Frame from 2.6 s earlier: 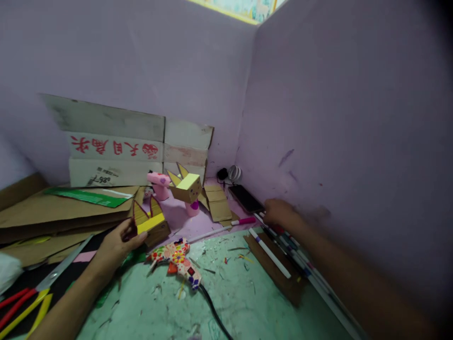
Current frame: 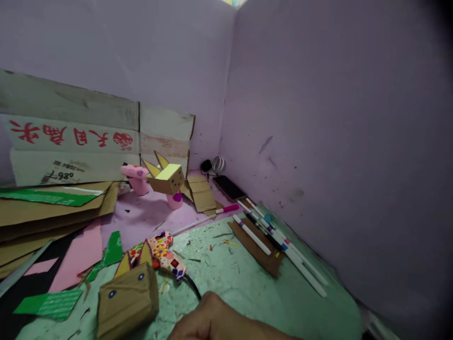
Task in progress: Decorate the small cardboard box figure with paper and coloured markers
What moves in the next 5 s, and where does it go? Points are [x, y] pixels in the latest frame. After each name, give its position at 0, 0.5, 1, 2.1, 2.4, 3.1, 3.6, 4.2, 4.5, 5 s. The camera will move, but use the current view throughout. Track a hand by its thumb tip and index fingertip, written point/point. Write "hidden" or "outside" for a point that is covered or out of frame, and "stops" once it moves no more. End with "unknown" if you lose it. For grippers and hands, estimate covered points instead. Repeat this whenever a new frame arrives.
cardboard box head with pointed ears and blue eyes: [128, 297] [128, 297] [142, 293] [157, 294] [159, 291] stops
red marker: hidden [189, 288] [159, 283] [192, 315] [178, 314] [185, 322] [195, 317] [194, 318] stops
translucent cap of the red marker: hidden [54, 302] [41, 334] stops

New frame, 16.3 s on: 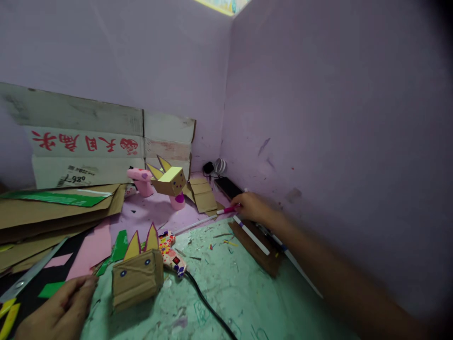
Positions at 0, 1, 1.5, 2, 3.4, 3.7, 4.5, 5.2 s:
cardboard box head with pointed ears and blue eyes: [138, 276] [138, 276] [138, 276] [138, 276] [145, 285] [157, 297] [152, 295] [150, 296]
magenta marker: [230, 210] [225, 205] [194, 295] [201, 284] [182, 270] [195, 321] [187, 322] [186, 325]
translucent cap of the magenta marker: [220, 212] [219, 202] [173, 301] [81, 310] [77, 311] stops
right hand: [233, 209]/[233, 204] [224, 212]/[225, 206] [193, 286]/[180, 297] [195, 294]/[181, 301] [176, 284]/[171, 257] [175, 317]/[174, 319] [169, 318]/[168, 324] [169, 318]/[170, 327]

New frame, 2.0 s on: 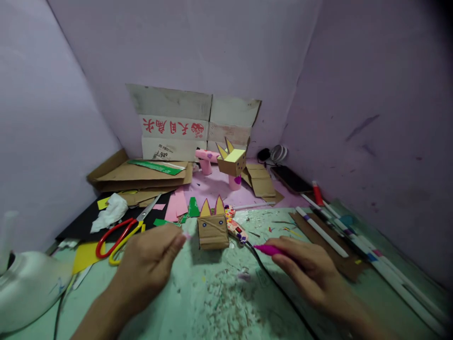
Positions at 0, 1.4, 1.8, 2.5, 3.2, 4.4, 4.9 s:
cardboard box head with pointed ears and blue eyes: [213, 230] [217, 237] [228, 248] [224, 245] stops
magenta marker: [273, 250] [251, 235] [274, 274] [261, 273] [259, 275] [262, 275] [263, 271]
left hand: [187, 241]/[180, 261] [214, 238]/[218, 237] [223, 245]/[227, 244] [223, 247]/[223, 236] [226, 255]/[226, 233] stops
right hand: [267, 256]/[254, 256] [246, 244]/[242, 222] [254, 265]/[253, 265] [243, 265]/[243, 268] [242, 265]/[245, 271] [244, 263]/[249, 272] [246, 259]/[249, 269]

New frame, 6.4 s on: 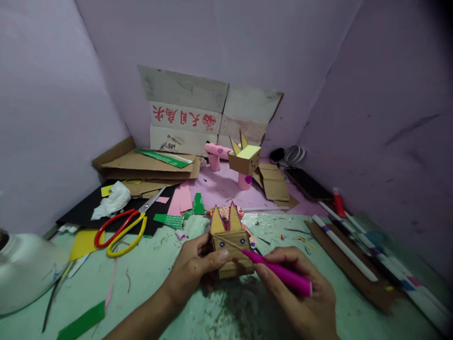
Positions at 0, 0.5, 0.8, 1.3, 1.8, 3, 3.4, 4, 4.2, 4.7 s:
magenta marker: [279, 271] [274, 277] [269, 276] [268, 275] [269, 274] [271, 277] [271, 276] [291, 251] [275, 271] [272, 273]
left hand: [230, 250]/[231, 244] [231, 250]/[229, 239] [232, 252]/[228, 239] [232, 253]/[229, 237] [232, 254]/[229, 237] [233, 254]/[230, 237] [232, 254]/[230, 238] [224, 239]/[227, 243] [227, 245]/[228, 240] [231, 252]/[231, 240]
right hand: [260, 262]/[266, 266] [263, 275]/[259, 271] [259, 272]/[255, 270] [259, 272]/[255, 270] [260, 270]/[255, 269] [261, 271]/[257, 271] [260, 272]/[257, 270] [282, 244]/[277, 247] [265, 264]/[263, 263] [260, 269]/[258, 270]

